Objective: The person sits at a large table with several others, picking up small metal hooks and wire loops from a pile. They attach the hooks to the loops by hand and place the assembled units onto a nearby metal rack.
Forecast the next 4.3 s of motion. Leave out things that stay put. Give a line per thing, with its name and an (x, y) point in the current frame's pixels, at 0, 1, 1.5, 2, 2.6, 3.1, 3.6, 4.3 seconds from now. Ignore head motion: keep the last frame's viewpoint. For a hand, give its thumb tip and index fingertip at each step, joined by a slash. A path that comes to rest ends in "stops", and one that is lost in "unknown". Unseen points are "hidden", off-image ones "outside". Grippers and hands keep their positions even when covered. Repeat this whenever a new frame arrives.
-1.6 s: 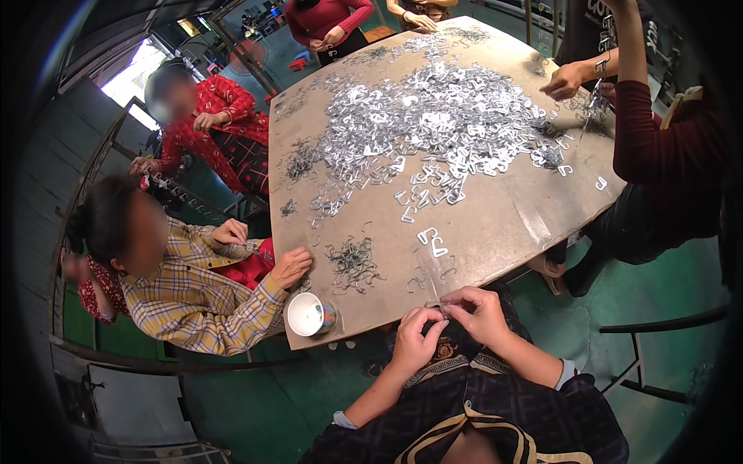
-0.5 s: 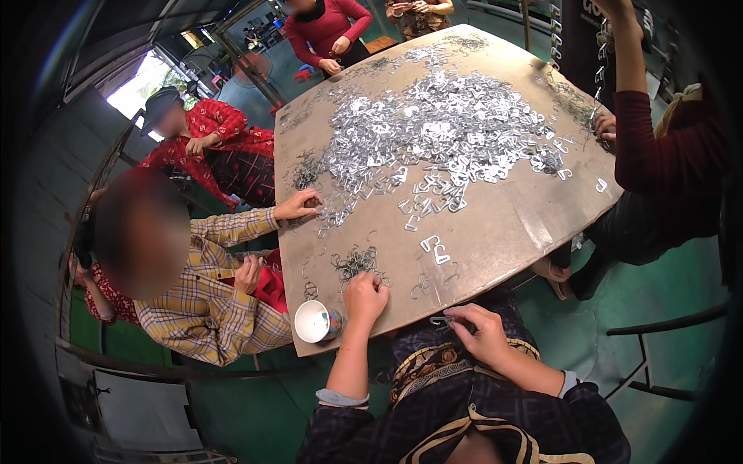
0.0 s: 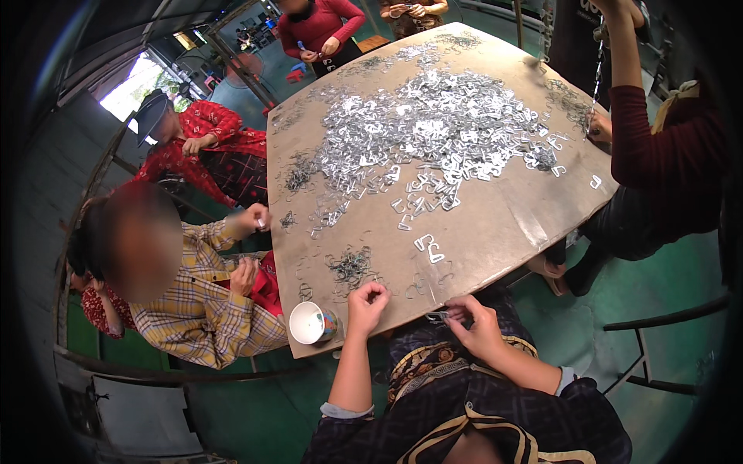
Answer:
flat silver metal hook: (435, 253) (433, 252) (435, 245) (432, 288) (427, 308) hidden hidden hidden
left hand: (389, 295)/(385, 295) (436, 326)/(431, 325) (441, 330)/(437, 328) (440, 323)/(435, 321) (441, 323)/(436, 319) (383, 280)/(376, 280) (391, 282)/(386, 281) (390, 274)/(390, 274)
right hand: (447, 321)/(448, 304) (439, 268)/(438, 260) (439, 261)/(439, 260) (449, 284)/(443, 274) (447, 310)/(445, 303) (452, 312)/(448, 307) (450, 318)/(445, 313) (451, 326)/(444, 321)

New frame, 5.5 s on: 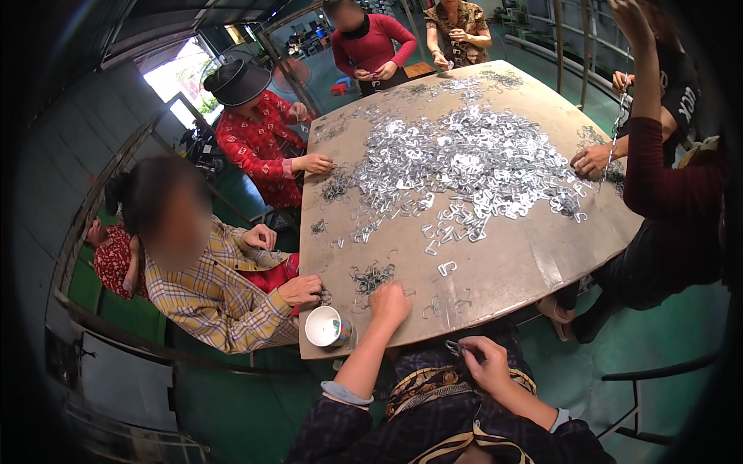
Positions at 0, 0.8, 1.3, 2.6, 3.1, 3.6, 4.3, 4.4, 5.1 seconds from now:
flat silver metal hook: (447, 268) (447, 268) (447, 268) (459, 284) (445, 326) hidden hidden hidden hidden
thin wire loop: (387, 285) (450, 336) hidden hidden hidden hidden hidden hidden hidden
thin wire loop: hidden hidden hidden hidden hidden hidden (391, 290) (389, 287) (402, 310)
left hand: (402, 296)/(400, 293) (450, 347)/(444, 344) (449, 349)/(443, 348) (453, 351)/(449, 348) (453, 347)/(449, 343) (425, 330)/(424, 326) (392, 298)/(390, 295) (393, 298)/(391, 293) (408, 313)/(407, 309)
right hand: (466, 351)/(463, 341) (463, 349)/(463, 333) (473, 314)/(472, 311) (469, 284)/(465, 276) (461, 331)/(457, 321) (463, 337)/(460, 328) (455, 345)/(451, 337) stops

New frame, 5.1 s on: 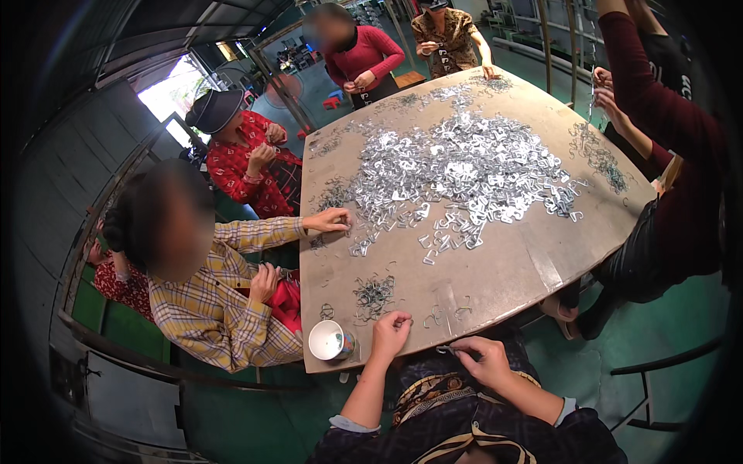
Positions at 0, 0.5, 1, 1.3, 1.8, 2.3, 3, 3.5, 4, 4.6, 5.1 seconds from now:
chain of linked metal hooks and wire loops: (445, 351) (446, 352) (455, 343) (456, 346) (456, 351) (449, 348) (457, 351) (454, 346) (457, 350) (458, 345) (453, 340)
flat silver metal hook: hidden hidden hidden hidden hidden hidden hidden hidden (501, 272) (457, 328) (449, 336)
bunch of silver metal hooks: hidden hidden hidden hidden (505, 210) (501, 202) (494, 249) (496, 259) (490, 255) stops
thin wire loop: (404, 319) (398, 322) (449, 342) hidden hidden hidden hidden hidden hidden hidden hidden
left hand: (410, 321)/(409, 318) (404, 327)/(403, 323) (449, 350)/(443, 347) (453, 348)/(448, 345) (450, 350)/(447, 348) (446, 352)/(445, 349) (449, 352)/(449, 348) (450, 350)/(448, 345) (452, 349)/(452, 344) (456, 352)/(451, 349) (457, 352)/(452, 350)
right hand: (458, 353)/(455, 345) (459, 353)/(455, 341) (462, 349)/(463, 328) (459, 350)/(458, 331) (487, 280)/(489, 266) (484, 222)/(497, 194) (480, 281)/(484, 255) (506, 273)/(510, 259) (497, 277)/(502, 271) (463, 333)/(458, 323) (461, 344)/(456, 331)

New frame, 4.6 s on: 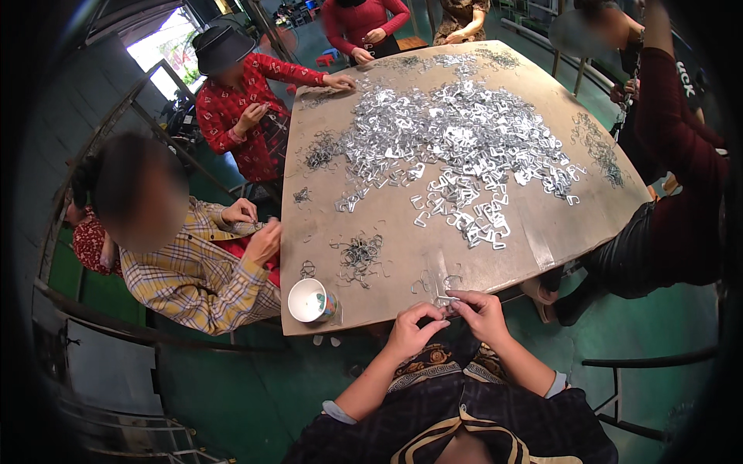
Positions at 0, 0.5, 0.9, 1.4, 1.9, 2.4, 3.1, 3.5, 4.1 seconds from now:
flat silver metal hook: hidden hidden hidden hidden hidden hidden (496, 241) (501, 241) (454, 307)
thin wire loop: hidden hidden hidden (370, 261) (433, 299) (449, 309) hidden hidden hidden
left hand: (444, 324)/(439, 320) (444, 324)/(439, 322) (415, 306)/(413, 297) (387, 270)/(382, 267) (432, 306)/(430, 304) (446, 318)/(443, 316) (440, 323)/(438, 320) (436, 323)/(437, 319) (452, 328)/(448, 324)
right hand: (453, 305)/(448, 294) (451, 316)/(447, 302) (455, 317)/(454, 304) (451, 320)/(452, 304) (455, 318)/(460, 296) (453, 322)/(458, 298) (493, 250)/(499, 246) (506, 250)/(507, 239) (463, 311)/(458, 297)

